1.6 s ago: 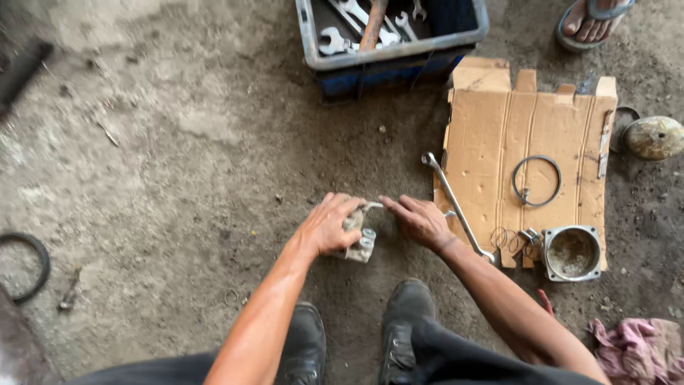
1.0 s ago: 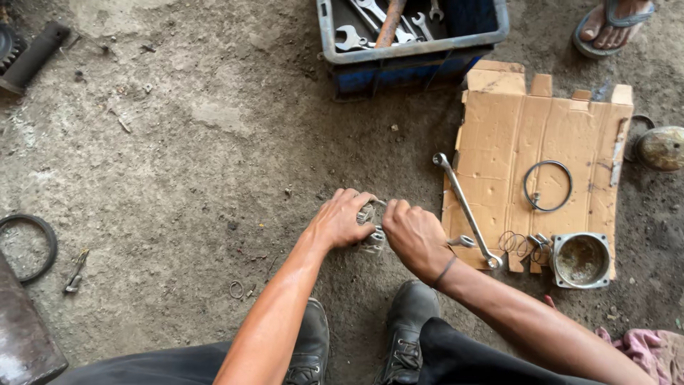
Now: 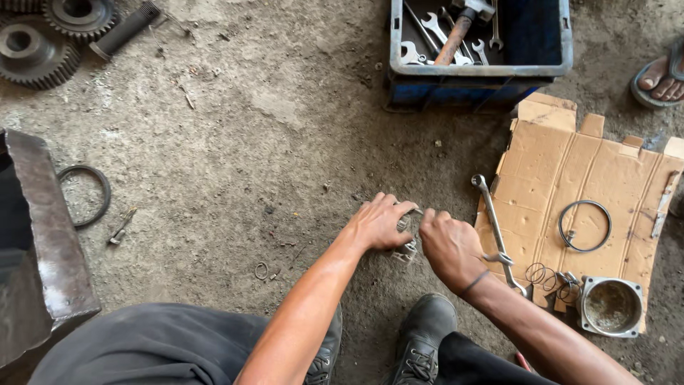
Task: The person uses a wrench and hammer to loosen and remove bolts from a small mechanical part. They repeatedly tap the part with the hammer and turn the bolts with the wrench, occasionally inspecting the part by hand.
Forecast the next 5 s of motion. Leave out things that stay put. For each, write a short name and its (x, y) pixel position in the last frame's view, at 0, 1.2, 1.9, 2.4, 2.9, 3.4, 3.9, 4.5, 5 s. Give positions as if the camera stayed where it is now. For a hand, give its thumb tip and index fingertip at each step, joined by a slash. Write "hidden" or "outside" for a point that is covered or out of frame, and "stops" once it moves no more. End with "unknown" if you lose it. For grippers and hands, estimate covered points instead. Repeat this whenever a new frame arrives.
silver offset ring wrench: (460, 234) (460, 229) (463, 219) (460, 234) (465, 226) (465, 235) (465, 219) (466, 227) (463, 226)
right hand: (433, 228)/(437, 220) (431, 224)/(434, 216) (451, 222)/(432, 196) (437, 228)/(429, 213) (454, 228)/(437, 203) (437, 233)/(438, 216) (453, 221)/(435, 200) (442, 225)/(433, 208) (448, 230)/(432, 207)

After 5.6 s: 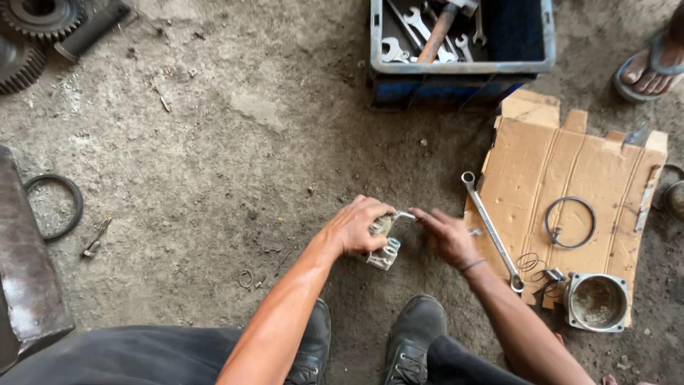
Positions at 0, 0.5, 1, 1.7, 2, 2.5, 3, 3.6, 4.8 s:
silver offset ring wrench: (438, 222) (448, 227) (444, 209) (439, 219) (440, 219) (441, 228) (432, 236) stops
small grimy metal valve body: (382, 240) (382, 232) (382, 232) (382, 236) (382, 232) (380, 227) (373, 225) (369, 237) (376, 244)
right hand: (423, 219)/(412, 203) (422, 224)/(419, 210) (434, 209)/(419, 193) (424, 216)/(410, 197) (433, 221)/(416, 200) (421, 226)/(410, 207) (402, 228)/(404, 222) (406, 232)/(401, 219) (419, 225)/(402, 204)

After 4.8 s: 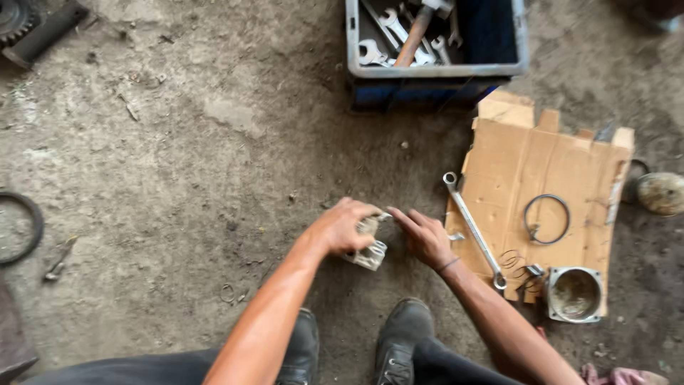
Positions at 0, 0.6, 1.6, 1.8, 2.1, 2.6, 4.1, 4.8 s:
silver offset ring wrench: (422, 227) (425, 223) (436, 217) (422, 207) (440, 215) (422, 209) (422, 222) (427, 222)
small grimy metal valve body: (367, 241) (366, 231) (366, 227) (367, 228) (368, 228) (367, 231) (366, 230) (366, 225)
right hand: (409, 219)/(392, 198) (393, 215)/(395, 209) (406, 213)/(391, 196) (409, 212)/(392, 191) (414, 213)/(399, 192) (412, 208)/(390, 192) (394, 218)/(395, 210) (399, 216)/(398, 205)

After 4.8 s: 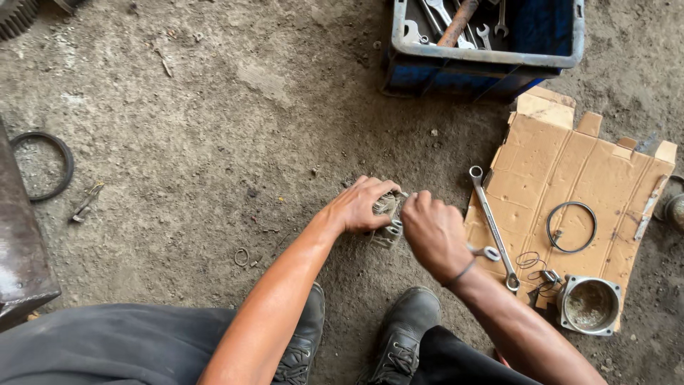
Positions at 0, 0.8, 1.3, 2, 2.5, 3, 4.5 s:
silver offset ring wrench: (449, 225) (456, 221) (447, 198) (450, 226) (445, 201) (448, 234) (411, 228)
right hand: (421, 215)/(422, 204) (425, 213)/(427, 206) (440, 199)/(428, 185) (419, 218)/(426, 211) (433, 202)/(428, 191) (424, 220)/(426, 202) (402, 225)/(409, 219)

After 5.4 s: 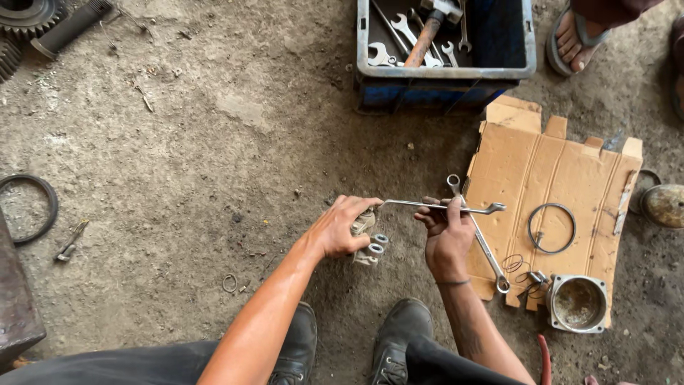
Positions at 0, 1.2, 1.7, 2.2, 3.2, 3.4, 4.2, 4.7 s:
silver offset ring wrench: (444, 206) (388, 245) (439, 206) (430, 216) (415, 210) (435, 205) (433, 202) (428, 224)
right hand: (455, 202)/(441, 205) (384, 248)/(386, 242) (460, 205)/(444, 204) (446, 213)/(429, 212) (444, 200)/(430, 202) (460, 209)/(444, 208) (457, 203)/(439, 203) (442, 226)/(430, 224)

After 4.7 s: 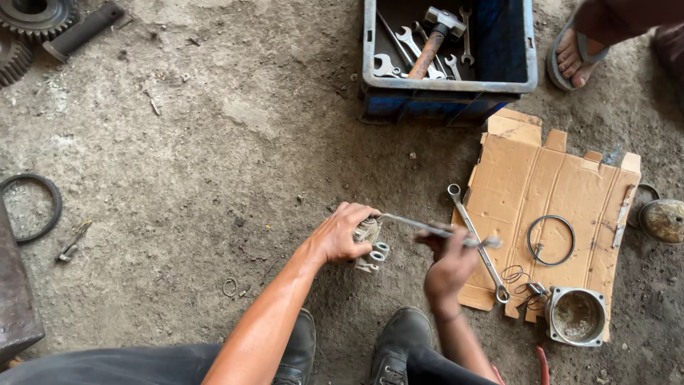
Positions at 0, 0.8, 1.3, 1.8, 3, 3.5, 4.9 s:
silver offset ring wrench: (439, 231) (441, 232) (414, 246) (442, 210) (428, 214) (399, 256) (412, 253)
right hand: (453, 234)/(441, 231) (447, 235)/(436, 232) (424, 255)/(421, 253) (473, 208)/(461, 206) (467, 211)/(454, 209) (402, 270)/(402, 263) (437, 265)/(428, 258)

